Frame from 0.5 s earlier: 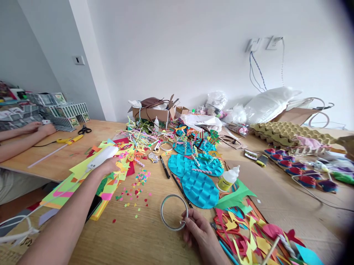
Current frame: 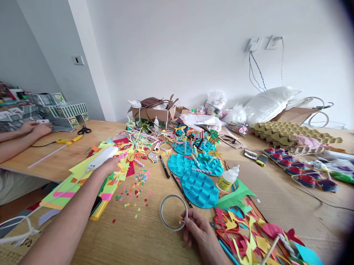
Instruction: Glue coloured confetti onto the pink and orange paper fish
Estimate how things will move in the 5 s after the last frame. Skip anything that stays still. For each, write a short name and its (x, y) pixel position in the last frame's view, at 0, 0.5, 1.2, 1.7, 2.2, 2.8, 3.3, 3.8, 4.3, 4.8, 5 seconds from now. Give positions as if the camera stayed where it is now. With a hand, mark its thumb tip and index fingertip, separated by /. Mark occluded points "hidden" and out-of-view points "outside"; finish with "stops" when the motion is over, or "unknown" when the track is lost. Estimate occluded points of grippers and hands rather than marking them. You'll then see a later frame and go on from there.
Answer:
thin roll of tape: (174, 213) (174, 213) (204, 189) (191, 193) (173, 198) (113, 165) (117, 166) stops
stack of coloured paper fish: hidden hidden (167, 211) (174, 227) stops
golden yellow paper fish: hidden hidden (172, 204) (174, 221) (174, 221) (174, 221) (174, 221) (175, 221) (175, 222) (174, 207) (169, 195)
right hand: (183, 215)/(182, 219) (183, 214)/(182, 219) (216, 202)/(213, 200) (204, 206)/(200, 206) (190, 212)/(185, 207) (187, 217)/(183, 215) (191, 213)/(190, 211) (183, 233)/(182, 226) (187, 229)/(185, 228) (190, 218)/(188, 214) (177, 236)/(171, 221)

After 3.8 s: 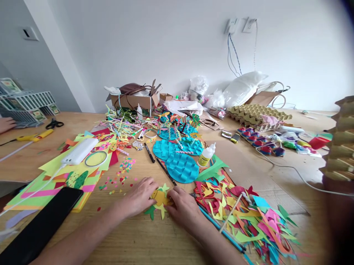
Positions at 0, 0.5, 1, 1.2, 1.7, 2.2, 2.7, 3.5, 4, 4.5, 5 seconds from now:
stack of coloured paper fish: (158, 202) (160, 202) (161, 202) (159, 202) (164, 200) (168, 198) (172, 197) (174, 199) (174, 199) (172, 204) (167, 207)
golden yellow paper fish: (160, 197) (160, 199) (157, 185) (152, 176) (150, 188) (145, 208) (154, 218) (171, 198) (171, 198) (168, 202) (163, 205)
left hand: (154, 199)/(159, 193) (153, 193)/(157, 194) (153, 182)/(151, 184) (148, 175)/(146, 175) (146, 187)/(143, 187) (143, 205)/(146, 199) (148, 217)/(153, 213) (168, 200)/(173, 190) (169, 201)/(173, 190) (165, 208)/(169, 195) (160, 213)/(166, 193)
right hand: (168, 206)/(167, 200) (171, 202)/(169, 202) (173, 192)/(171, 190) (161, 209)/(156, 198) (159, 238)/(154, 214) (163, 235)/(157, 210) (180, 210)/(174, 203) (180, 198)/(179, 192) (182, 197)/(181, 193) (179, 202)/(179, 195) (168, 207)/(169, 194)

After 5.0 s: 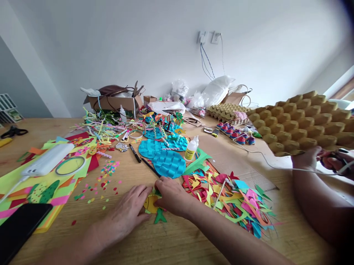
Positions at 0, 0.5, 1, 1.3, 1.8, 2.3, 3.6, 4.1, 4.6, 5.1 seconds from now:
stack of coloured paper fish: (155, 205) (153, 204) (143, 192) (141, 193) (142, 193) (143, 199) (144, 190) (147, 175) (140, 171) (145, 171)
golden yellow paper fish: (151, 204) (151, 202) (140, 187) (140, 189) (139, 191) (141, 195) (144, 188) (147, 174) (140, 172) (141, 172)
left hand: (148, 213)/(153, 191) (146, 205)/(149, 185) (144, 191)/(144, 182) (144, 192)/(143, 188) (141, 192)/(142, 176) (138, 198)/(146, 178) (131, 192)/(141, 173) (143, 212)/(149, 214) (143, 212)/(146, 219) (143, 210)/(147, 217)
right hand: (156, 205)/(157, 191) (158, 203)/(155, 196) (144, 196)/(146, 185) (144, 197)/(144, 183) (147, 191)/(147, 172) (142, 192)/(146, 191) (148, 184)/(147, 185) (152, 172)/(151, 175) (145, 168)/(143, 168) (146, 165)/(144, 162)

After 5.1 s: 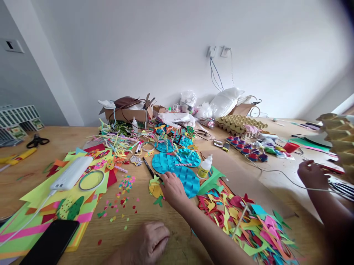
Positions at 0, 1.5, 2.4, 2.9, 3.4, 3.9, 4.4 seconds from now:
green paper offcut: (211, 182) (211, 182) (211, 177) (236, 174) (164, 214) (162, 209) (165, 209)
left hand: (166, 236)/(169, 243) (170, 240)/(170, 246) (168, 234)/(173, 238) (168, 230)/(172, 229) (163, 219)/(163, 215) (169, 203)/(170, 198) (165, 195)/(170, 193)
right hand: (162, 184)/(160, 181) (181, 208)/(176, 207) (223, 179)/(220, 179) (250, 193)/(244, 191) (177, 236)/(171, 232) (177, 211)/(176, 206) (173, 203)/(176, 202)

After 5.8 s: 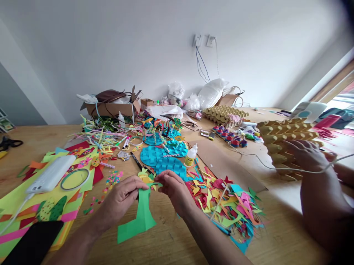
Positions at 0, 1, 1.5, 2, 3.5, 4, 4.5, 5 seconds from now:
green paper offcut: (142, 215) (146, 166) (138, 160) (143, 158) (144, 154) (143, 157) stops
left hand: (142, 191)/(151, 190) (131, 172)/(138, 166) (135, 163)/(133, 172) (134, 163)/(135, 165) (131, 159)/(128, 163) (129, 159)/(124, 165) (128, 161)/(124, 163) (133, 161)/(132, 162)
right hand: (162, 176)/(159, 178) (164, 160)/(166, 162) (158, 157)/(156, 158) (160, 155)/(159, 159) (159, 156)/(162, 157) (160, 157)/(160, 159) (160, 157)/(163, 159) (160, 158)/(163, 159)

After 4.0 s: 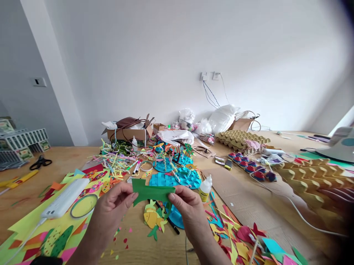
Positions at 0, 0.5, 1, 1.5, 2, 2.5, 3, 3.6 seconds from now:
green paper offcut: (152, 192) (153, 194) (153, 194) (150, 194) (148, 195) (146, 198) (148, 204) (153, 203)
left hand: (137, 194)/(132, 200) (136, 196)/(133, 198) (141, 197)/(141, 198) (139, 194)/(139, 199) (148, 194)/(145, 189) (142, 194)/(140, 193) (148, 198)/(145, 196) (146, 197)/(147, 196)
right hand: (169, 195)/(168, 197) (169, 194)/(173, 196) (169, 195)/(172, 196) (168, 194)/(170, 199) (167, 196)/(170, 203) (158, 206)/(163, 213) (153, 211)/(157, 209) (154, 206)/(159, 199)

